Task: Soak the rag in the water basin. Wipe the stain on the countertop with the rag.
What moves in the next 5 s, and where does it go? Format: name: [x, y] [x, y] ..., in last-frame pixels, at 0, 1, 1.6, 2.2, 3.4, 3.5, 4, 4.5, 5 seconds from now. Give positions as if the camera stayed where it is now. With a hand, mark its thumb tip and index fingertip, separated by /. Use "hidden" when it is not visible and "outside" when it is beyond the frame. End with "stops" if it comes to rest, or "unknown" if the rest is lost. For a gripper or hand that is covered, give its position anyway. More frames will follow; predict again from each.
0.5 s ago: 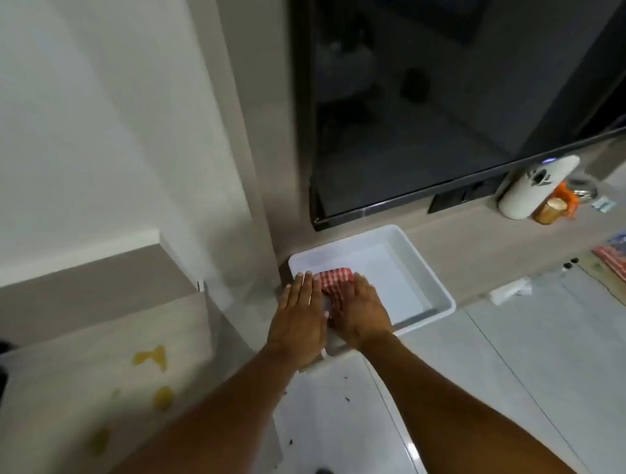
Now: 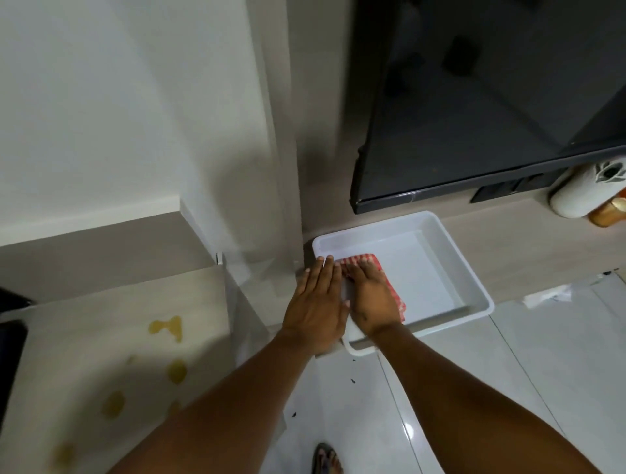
red and white checkered rag: [372, 277] outside [190, 421] [178, 367] [173, 332] [163, 315] [167, 333] [106, 394] [9, 456]
left hand: [349, 297]/[336, 261] outside outside outside outside outside outside outside outside
right hand: [341, 288]/[349, 259] outside [164, 429]/[192, 393] [143, 392]/[184, 347] [145, 355]/[176, 311] [128, 339]/[164, 299] [134, 357]/[169, 315] [94, 445]/[114, 389] outside/[11, 455]

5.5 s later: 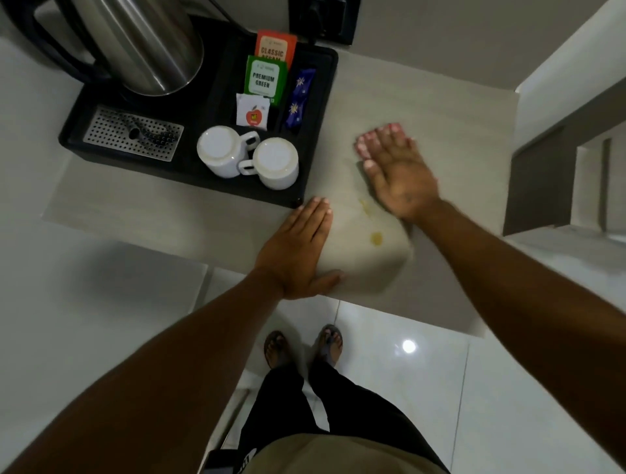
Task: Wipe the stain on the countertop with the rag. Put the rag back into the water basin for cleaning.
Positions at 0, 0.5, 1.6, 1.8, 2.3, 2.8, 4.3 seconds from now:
red and white checkered rag: [383, 142] [474, 174] [435, 249] [482, 215] [414, 106] [474, 226] outside
left hand: [341, 269]/[326, 209] [341, 270]/[326, 209] [338, 261]/[326, 211] [339, 261]/[325, 210] [338, 262]/[327, 210] [342, 261]/[331, 207] outside
right hand: [370, 164]/[367, 139] [452, 186]/[466, 163] [414, 266]/[431, 239] [462, 223]/[481, 200] [396, 120]/[405, 91] [451, 234]/[473, 211] outside

